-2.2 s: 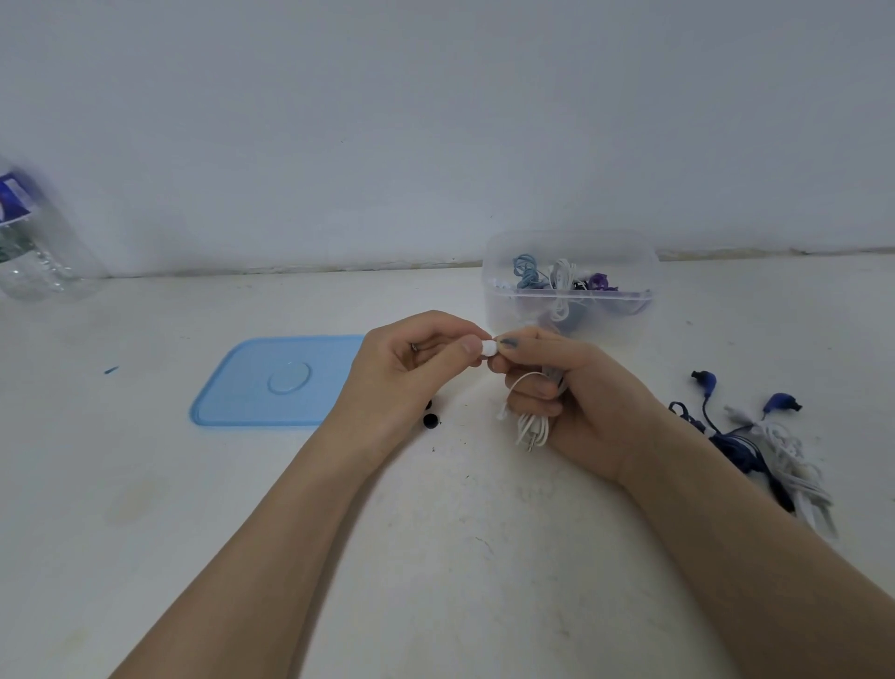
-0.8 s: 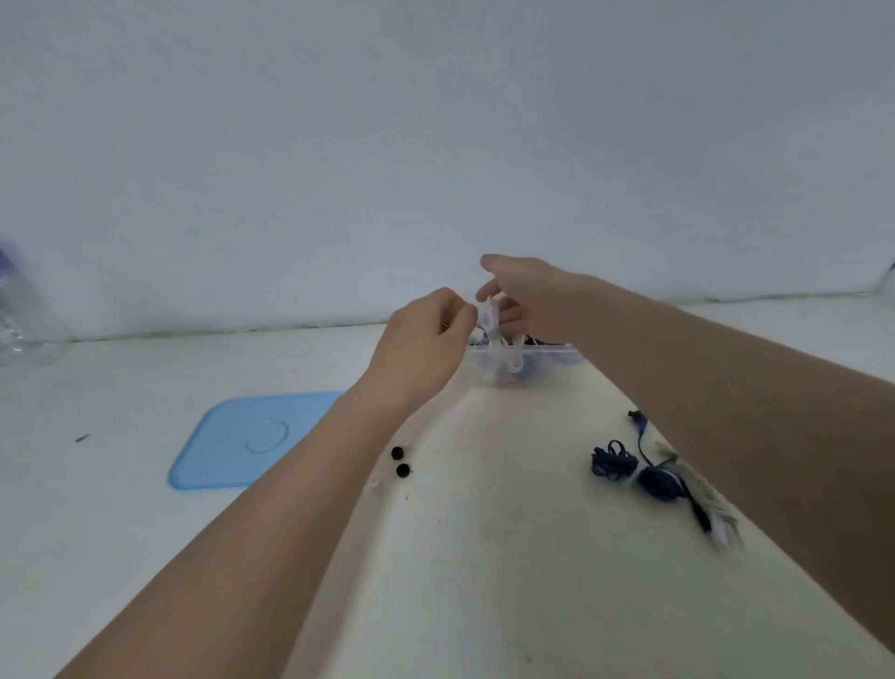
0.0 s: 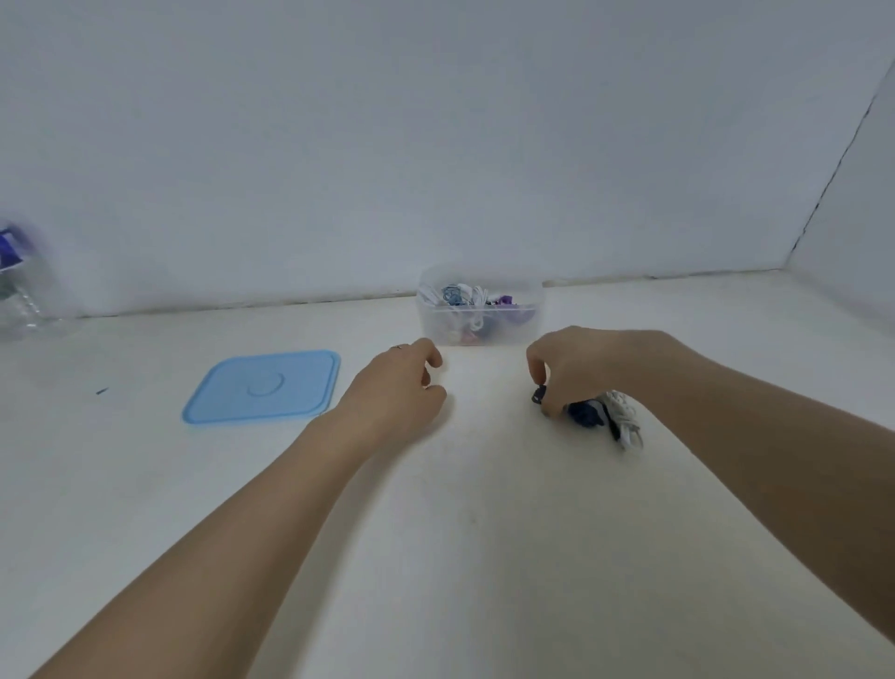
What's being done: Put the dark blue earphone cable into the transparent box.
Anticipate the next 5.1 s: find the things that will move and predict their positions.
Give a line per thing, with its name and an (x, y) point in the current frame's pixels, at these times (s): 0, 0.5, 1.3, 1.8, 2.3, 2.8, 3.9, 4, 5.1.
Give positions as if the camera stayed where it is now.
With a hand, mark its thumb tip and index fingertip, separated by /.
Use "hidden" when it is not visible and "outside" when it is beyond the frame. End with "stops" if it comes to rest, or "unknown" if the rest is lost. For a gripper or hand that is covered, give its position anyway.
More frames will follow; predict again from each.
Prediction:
dark blue earphone cable: (582, 410) (504, 371) (453, 401) (444, 400) (456, 401) stops
black ear tip: (376, 394) (376, 394) (376, 394) (376, 394) (376, 394) (380, 393) (407, 365) (407, 365) (407, 357)
left hand: (433, 384)/(438, 362) (518, 402)/(495, 370) (423, 368)/(431, 379) (378, 342)/(389, 346) (362, 380)/(382, 375) (370, 396)/(385, 388) (402, 373)/(406, 365) (404, 373)/(404, 364) (405, 362)/(405, 355)
right hand: (553, 412)/(545, 388) (496, 345)/(497, 340) (448, 350)/(427, 330) (406, 357)/(406, 361) (417, 370)/(400, 360) (418, 365)/(403, 356) (429, 352)/(412, 348) (427, 352)/(412, 347) (421, 353)/(420, 353)

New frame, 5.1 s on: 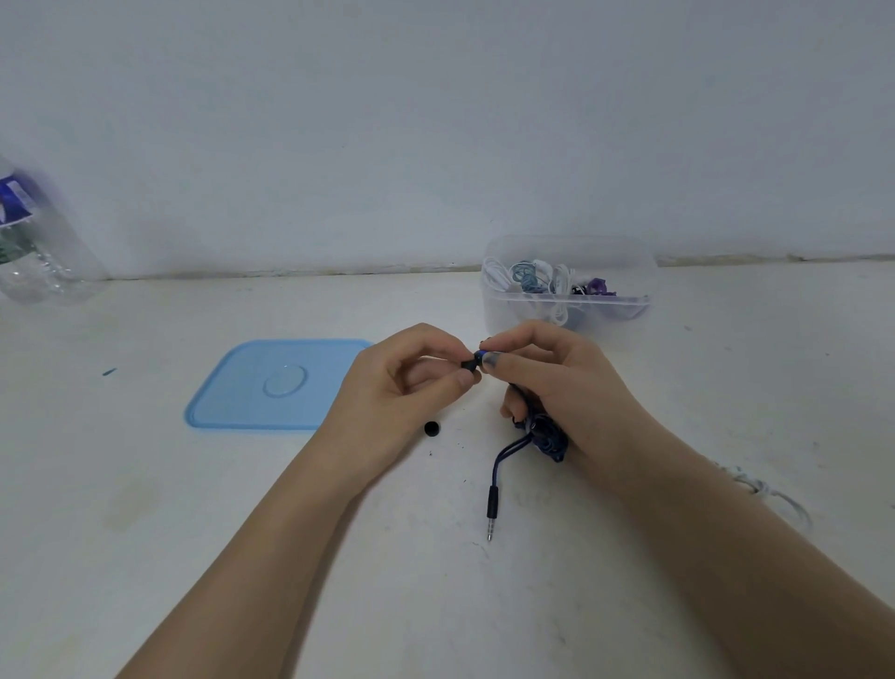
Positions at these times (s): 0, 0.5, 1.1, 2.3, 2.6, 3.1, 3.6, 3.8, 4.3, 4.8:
dark blue earphone cable: (544, 434) (544, 435) (545, 435) (544, 438) (542, 442) (542, 441) (542, 441) (542, 441) (551, 446) (551, 452)
black ear tip: (468, 365) (468, 368) (469, 363) (468, 371) (468, 368) (472, 363) (473, 366) (473, 364) (468, 390) (487, 427)
black ear tip: (432, 428) (432, 428) (432, 428) (432, 428) (432, 428) (432, 428) (432, 428) (432, 428) (436, 426) (450, 395)
left hand: (466, 374)/(465, 362) (465, 379)/(457, 368) (464, 377)/(460, 366) (459, 375)/(464, 368) (458, 373)/(457, 366) (460, 363)/(460, 363) (462, 364)/(464, 364) (459, 359)/(463, 363) (426, 437)/(437, 427) (448, 403)/(450, 397)
right hand: (487, 360)/(486, 358) (486, 362)/(487, 365) (484, 365)/(490, 364) (480, 372)/(484, 375) (478, 372)/(480, 372) (483, 367)/(484, 370) (483, 368)/(485, 370) (483, 365)/(485, 367) (485, 366)/(468, 356) (477, 373)/(465, 373)

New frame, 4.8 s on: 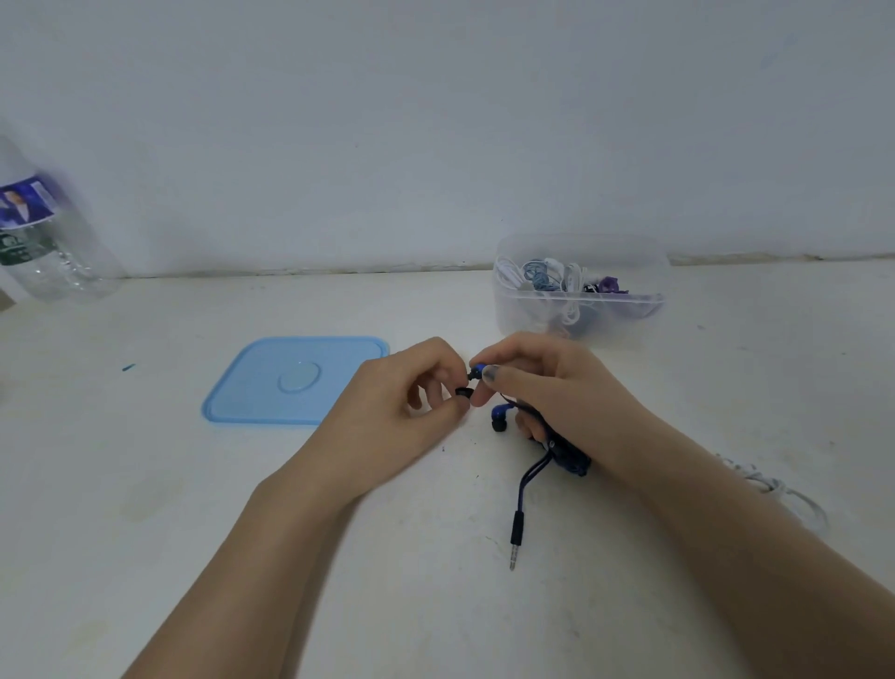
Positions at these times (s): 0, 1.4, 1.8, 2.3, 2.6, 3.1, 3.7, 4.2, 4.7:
dark blue earphone cable: (564, 449) (568, 444) (575, 443) (580, 445) (583, 445) (575, 444) (560, 441) (548, 447) (547, 448)
black ear tip: (463, 392) (472, 372) (476, 375) (478, 375) (480, 374) (478, 371) (483, 349) stops
left hand: (460, 400)/(463, 394) (469, 387)/(476, 370) (476, 393)/(476, 375) (479, 389)/(474, 375) (482, 390)/(476, 370) (476, 385)/(477, 366) (487, 357)/(477, 352) (487, 353)/(476, 352) (469, 349)/(475, 356)
right hand: (490, 371)/(478, 370) (493, 368)/(496, 373) (492, 375)/(499, 383) (490, 376)/(497, 384) (491, 375)/(503, 385) (493, 369)/(502, 385) (494, 356)/(493, 371) (491, 350)/(494, 372) (486, 353)/(485, 371)

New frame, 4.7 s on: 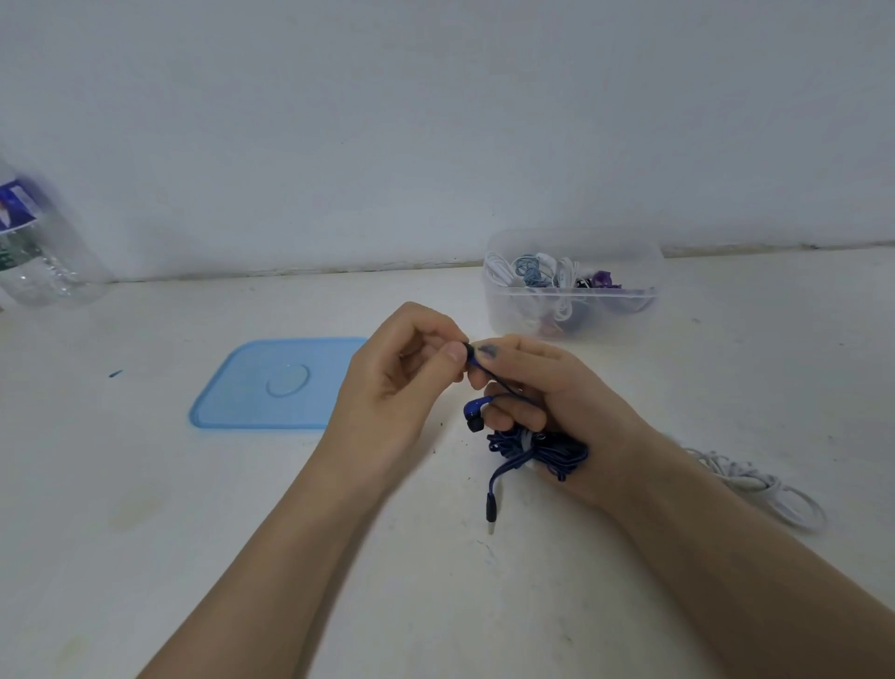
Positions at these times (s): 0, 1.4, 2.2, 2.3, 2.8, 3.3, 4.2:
black ear tip: (467, 350) (457, 356) (465, 356) (465, 357) (468, 362) (469, 369) (473, 354)
left hand: (458, 348)/(463, 356) (455, 374)/(453, 356) (455, 375)/(461, 355) (454, 374)/(465, 355) (458, 372)/(464, 358) (460, 376)/(455, 367) (462, 359)/(460, 363)
right hand: (475, 353)/(473, 371) (486, 351)/(474, 352) (484, 352)/(476, 356) (485, 353)/(477, 358) (480, 360)/(487, 368) (481, 366)/(483, 374) (482, 361)/(475, 376)

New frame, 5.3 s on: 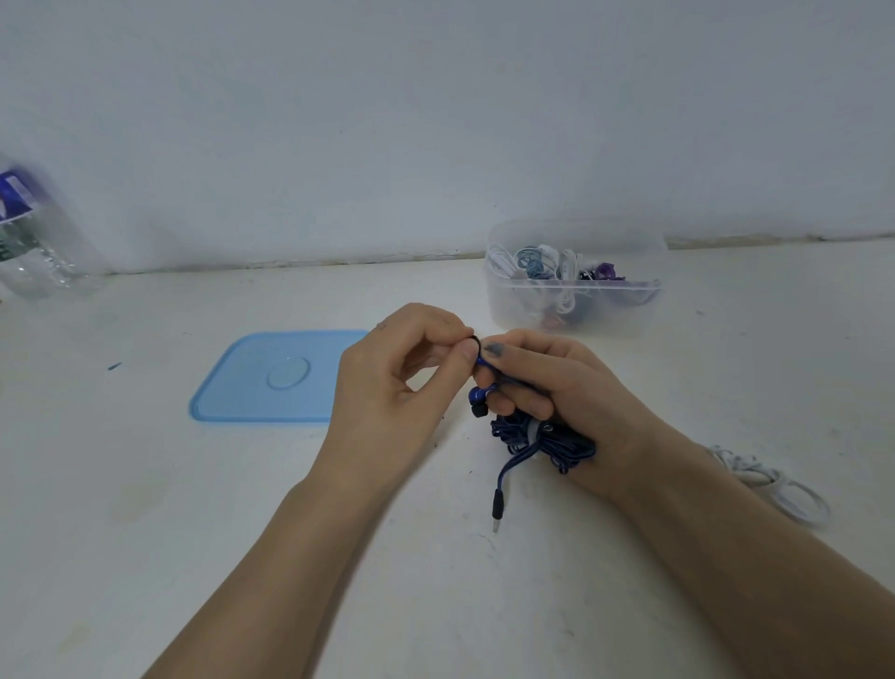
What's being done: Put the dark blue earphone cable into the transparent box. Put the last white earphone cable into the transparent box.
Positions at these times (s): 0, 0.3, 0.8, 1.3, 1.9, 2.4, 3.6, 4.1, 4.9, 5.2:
dark blue earphone cable: (544, 440) (545, 438) (545, 442) (551, 440) (544, 440) (593, 325) (581, 270) stops
white earphone cable: (768, 480) (768, 480) (768, 480) (768, 480) (768, 480) (768, 480) (768, 480) (683, 465) (536, 383) (529, 380)
black ear tip: (480, 409) (481, 411) (480, 412) (482, 416) (481, 416) (543, 292) hidden hidden hidden hidden
black ear tip: (474, 342) (475, 347) (469, 351) (475, 351) (475, 352) (524, 238) hidden hidden hidden hidden
white ear tip: hidden hidden hidden hidden hidden hidden (438, 385) hidden hidden (466, 363)
left hand: (463, 347)/(462, 354) (460, 348)/(457, 364) (463, 360)/(451, 365) (478, 362)/(469, 358) (460, 360)/(464, 364) (524, 228)/(523, 244) (503, 269)/(507, 256) (412, 420)/(423, 413) (456, 365)/(460, 358) (464, 373)/(473, 361)
right hand: (483, 350)/(474, 364) (484, 351)/(474, 369) (483, 352)/(473, 368) (487, 339)/(491, 370) (484, 349)/(480, 365) (539, 229)/(539, 246) (642, 397)/(654, 369) (637, 437)/(623, 413) (493, 354)/(482, 360) (483, 362)/(487, 350)

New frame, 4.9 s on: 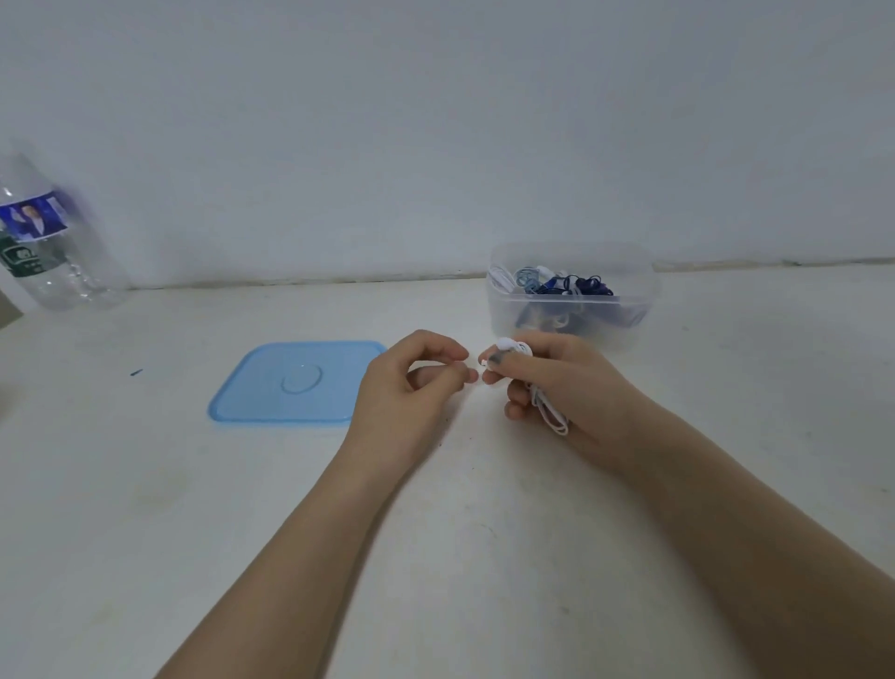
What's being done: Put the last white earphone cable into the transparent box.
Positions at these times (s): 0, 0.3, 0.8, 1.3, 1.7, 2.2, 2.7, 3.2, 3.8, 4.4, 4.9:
white earphone cable: (533, 382) (527, 379) (525, 379) (531, 381) (533, 384) (545, 397) (546, 399) (542, 399) (545, 393) (534, 393) (525, 397)
white ear tip: hidden (468, 368) (469, 372) (474, 371) (476, 374) (480, 387) (482, 391) (482, 388) (490, 371) (482, 360) (478, 368)
left hand: (459, 369)/(463, 363) (466, 377)/(475, 366) (470, 384)/(470, 372) (463, 380)/(478, 368) (463, 381)/(479, 367) (470, 394)/(486, 382) (465, 396)/(473, 391) (476, 389)/(473, 391) (470, 372)/(478, 367) (481, 375)/(482, 366) (469, 370)/(471, 365)
right hand: (493, 360)/(483, 366) (484, 368)/(487, 357) (479, 368)/(491, 359) (490, 370)/(486, 364) (493, 365)/(490, 368) (497, 387)/(486, 387) (496, 383)/(484, 388) (494, 382)/(479, 383) (498, 366)/(485, 367) (497, 363)/(479, 362) (483, 369)/(466, 366)

